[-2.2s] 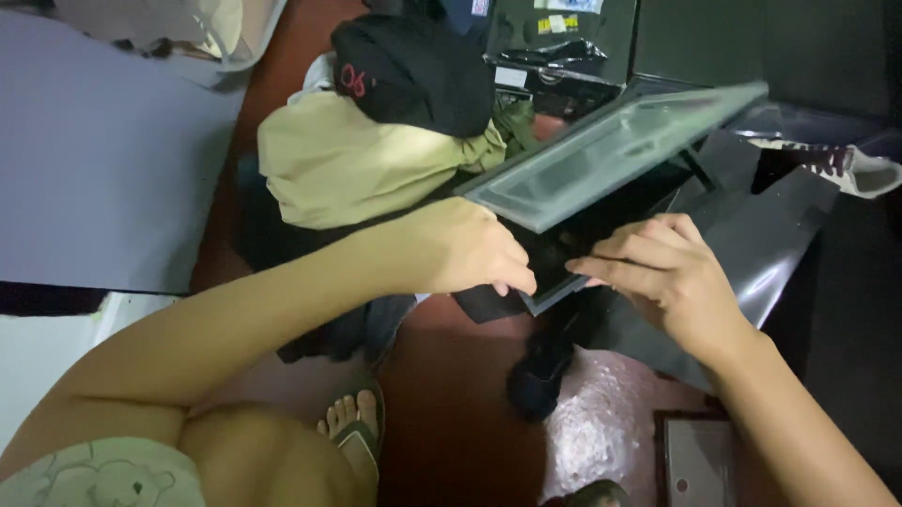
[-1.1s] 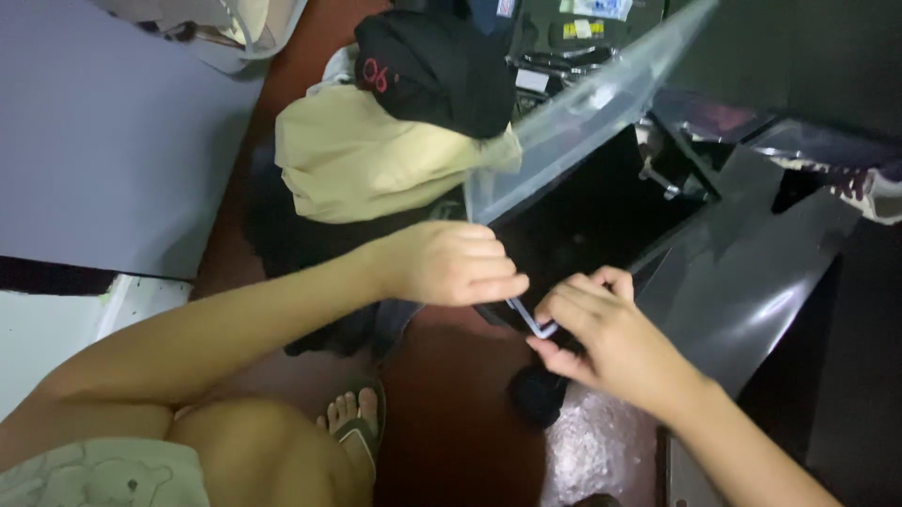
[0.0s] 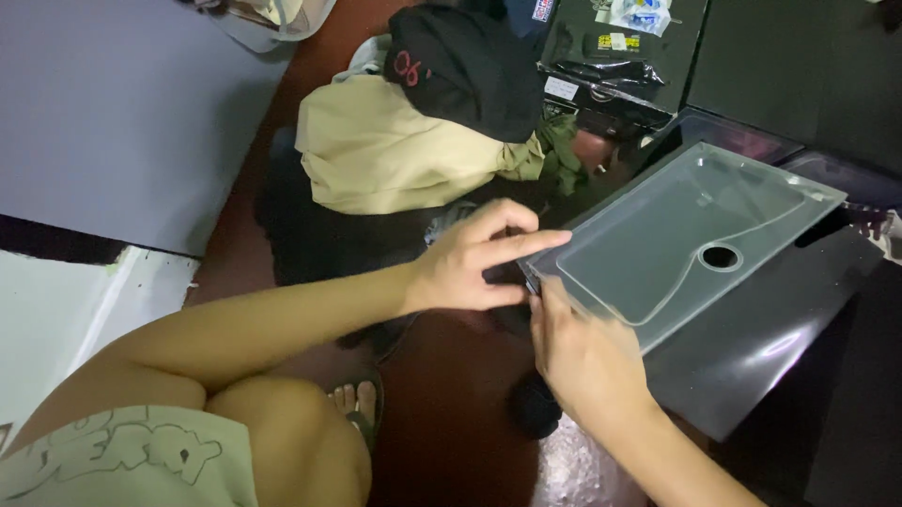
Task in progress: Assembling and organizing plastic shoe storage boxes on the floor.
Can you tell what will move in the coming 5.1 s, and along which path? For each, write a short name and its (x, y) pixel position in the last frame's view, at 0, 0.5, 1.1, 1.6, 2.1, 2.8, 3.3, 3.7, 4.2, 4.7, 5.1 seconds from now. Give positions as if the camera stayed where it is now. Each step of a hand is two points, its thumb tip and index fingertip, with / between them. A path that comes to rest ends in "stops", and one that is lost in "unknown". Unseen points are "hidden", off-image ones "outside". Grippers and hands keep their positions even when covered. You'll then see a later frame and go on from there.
left hand: (525, 295)/(564, 239) (518, 281)/(540, 229) (521, 277)/(528, 247) (531, 279)/(538, 245) (527, 306)/(524, 234) (540, 279)/(521, 239) (529, 270)/(528, 249) (516, 252)/(526, 240) (546, 277)/(537, 234) (541, 249)/(537, 225) (538, 241)/(536, 223)
right hand: (532, 308)/(552, 289) (530, 298)/(536, 280) (545, 301)/(562, 283) (557, 276)/(548, 287) (575, 304)/(558, 285) (548, 289)/(533, 272) (555, 291)/(542, 276) (550, 281)/(542, 262) (564, 273)/(558, 257) (556, 267)/(549, 254) (559, 268)/(550, 248)

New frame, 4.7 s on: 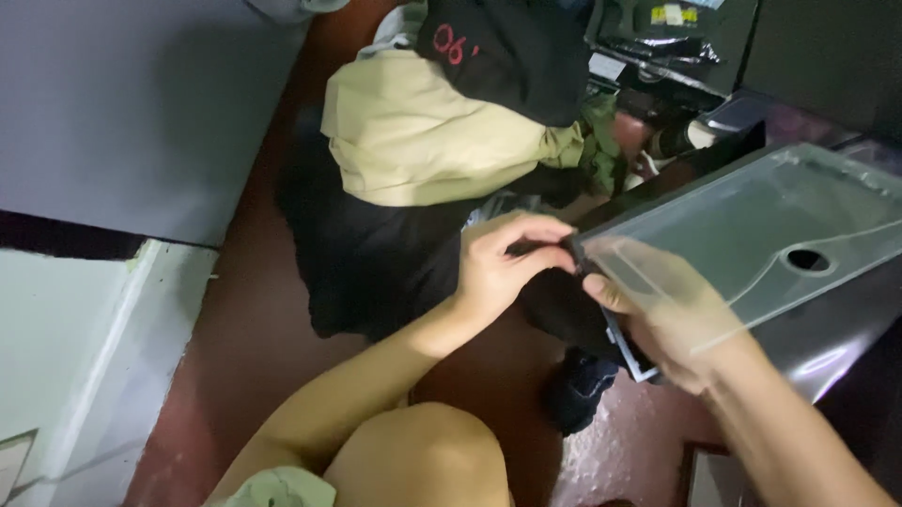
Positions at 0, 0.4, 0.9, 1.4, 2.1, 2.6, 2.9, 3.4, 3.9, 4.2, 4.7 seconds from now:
black shoe box with clear door: (733, 256) (736, 258) (740, 254) (723, 297) (692, 279) (667, 258) (676, 263) (665, 256) (670, 255) (665, 262) (667, 267)
left hand: (569, 256)/(565, 229) (566, 248)/(565, 228) (604, 220)/(620, 197) (694, 217)/(684, 193) (716, 162)/(696, 154) (765, 136)/(761, 138) (770, 130)/(767, 127) (749, 136)/(755, 130) (750, 133)/(761, 130) (748, 135)/(752, 131) (762, 155)/(732, 135)
right hand: (588, 277)/(576, 259) (591, 278)/(577, 253) (576, 282)/(581, 236) (583, 275)/(635, 214) (686, 230)/(701, 182) (748, 254)/(804, 189) (777, 189)/(803, 167) (787, 180)/(809, 181) (807, 205)/(821, 196) (819, 218)/(833, 228) (781, 283)/(805, 187)

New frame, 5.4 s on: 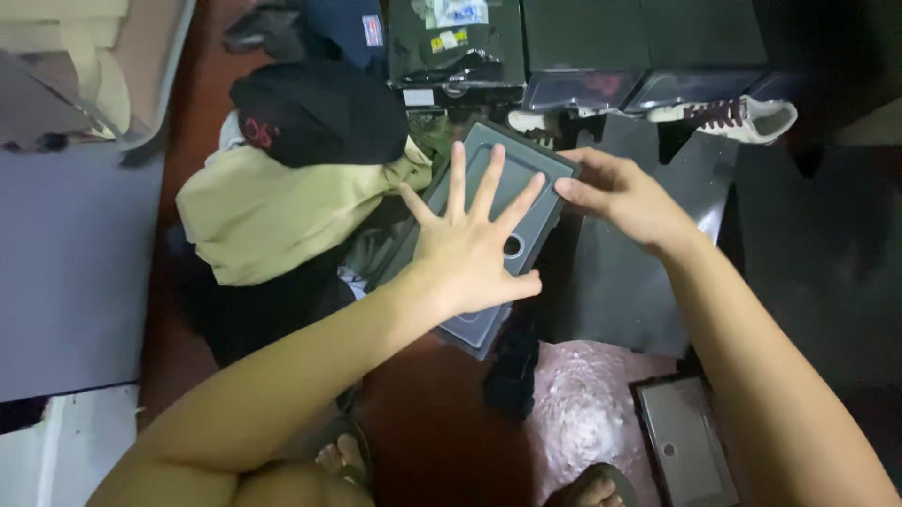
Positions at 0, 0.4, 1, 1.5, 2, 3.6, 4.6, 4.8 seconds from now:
black shoe box with clear door: (472, 239) (424, 221) (429, 193) (515, 96) (754, 92) outside outside outside
black folding plastic box body: (641, 261) (641, 261) (641, 261) (641, 261) (641, 261) (641, 261) (811, 171) (803, 184)
left hand: (528, 287)/(538, 179) (460, 235)/(458, 127) (385, 202)/(369, 77) (365, 324)/outside (615, 274)/(669, 185) (860, 38)/outside (732, 144)/(710, 137) (700, 159)/(705, 129)
right hand: (563, 188)/(551, 169) (560, 229)/(551, 197) (544, 236)/(522, 261) (723, 153)/(629, 134) (897, 181)/(769, 142) (888, 74)/(897, 68) (626, 376)/(601, 367) (644, 330)/(611, 326)

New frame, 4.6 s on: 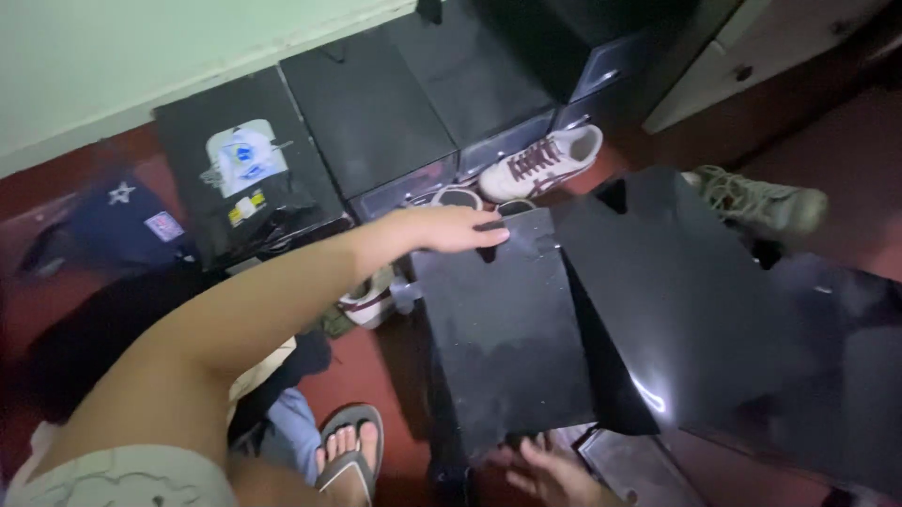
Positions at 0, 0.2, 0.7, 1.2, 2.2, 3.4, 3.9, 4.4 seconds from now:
black folding plastic box body: (500, 331) (497, 347) (562, 432) (554, 482) (515, 428) (517, 445) (509, 447) (427, 476)
left hand: (501, 235)/(493, 220) (478, 264)/(484, 217) (475, 263)/(439, 254) (506, 355)/(565, 306) (476, 344)/(483, 298) (476, 348)/(491, 303) (463, 340)/(470, 326) (478, 390)/(477, 398)
right hand: (521, 476)/(505, 466) (525, 410)/(504, 411) (732, 322)/(669, 320) (550, 412)/(530, 357) (504, 336)/(486, 313) (482, 332)/(485, 301) (583, 390)/(604, 386) outside/(529, 437)

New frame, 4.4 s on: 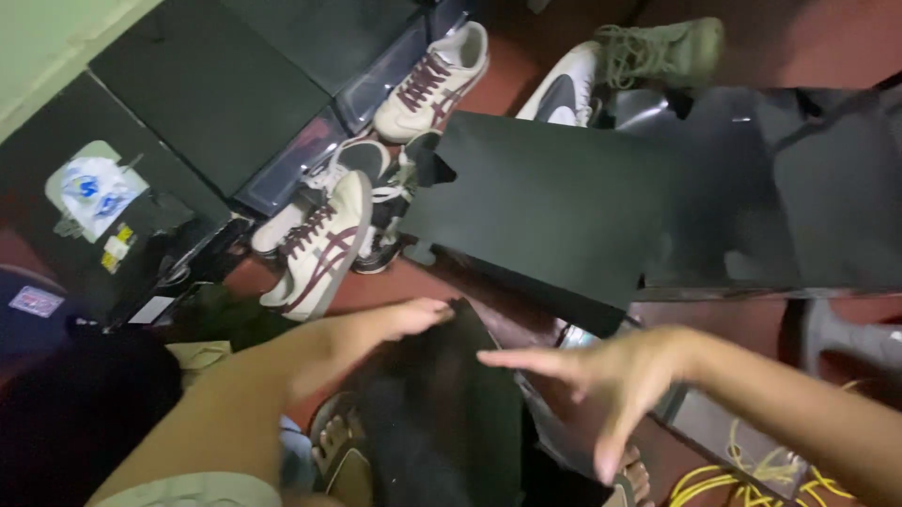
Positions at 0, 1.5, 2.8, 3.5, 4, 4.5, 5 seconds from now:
black folding plastic box body: (430, 408) (396, 341) stops
clear door panel with black frame: (592, 359) (590, 375) (519, 184) (559, 165) (570, 154) (432, 74) (416, 140)
clear door panel with black frame: (726, 430) (726, 430) (747, 268) (778, 268) (783, 257) (828, 269) (750, 208)
left hand: (455, 317)/(457, 324) (445, 286)/(506, 233) (439, 71)/(433, 48) (475, 45)/(469, 21) (487, 40)/(476, 4) outside (299, 20)/outside
right hand: (597, 471)/(487, 347) (627, 395)/(642, 352) (666, 213)/(675, 159) (712, 198)/(743, 150) (731, 195)/(747, 158) (769, 207)/(765, 160) (558, 205)/(546, 126)

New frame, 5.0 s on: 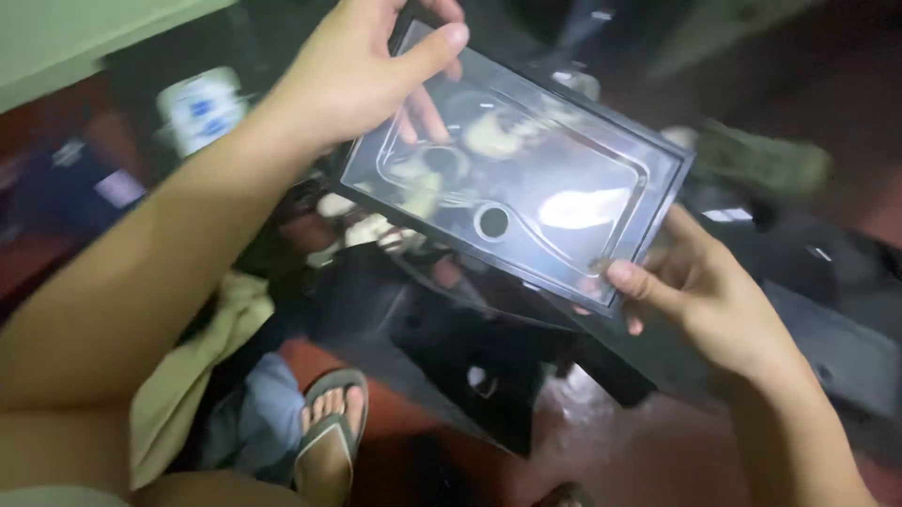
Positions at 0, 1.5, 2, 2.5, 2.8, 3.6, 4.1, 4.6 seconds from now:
black folding plastic box body: (437, 345) (437, 345) (437, 345) (435, 367) (451, 368) (465, 372) (459, 384) (453, 387)
clear door panel with black frame: (514, 169) (411, 298) (428, 327) (407, 366) (422, 361) (452, 350) (418, 350) (403, 330)
left hand: (457, 42)/(455, 20) (246, 224)/(285, 212) (311, 314)/(318, 269) (299, 323)/(297, 279) (305, 314)/(300, 263) (339, 238)/(342, 221) (318, 323)/(293, 281) (323, 326)/(310, 287)
right hand: (624, 267)/(629, 193) (352, 446)/(390, 413) (353, 443)/(373, 409) (326, 389)/(304, 308) (467, 323)/(460, 263) (367, 261)/(359, 229) (363, 262)/(341, 221) (343, 335)/(353, 274)

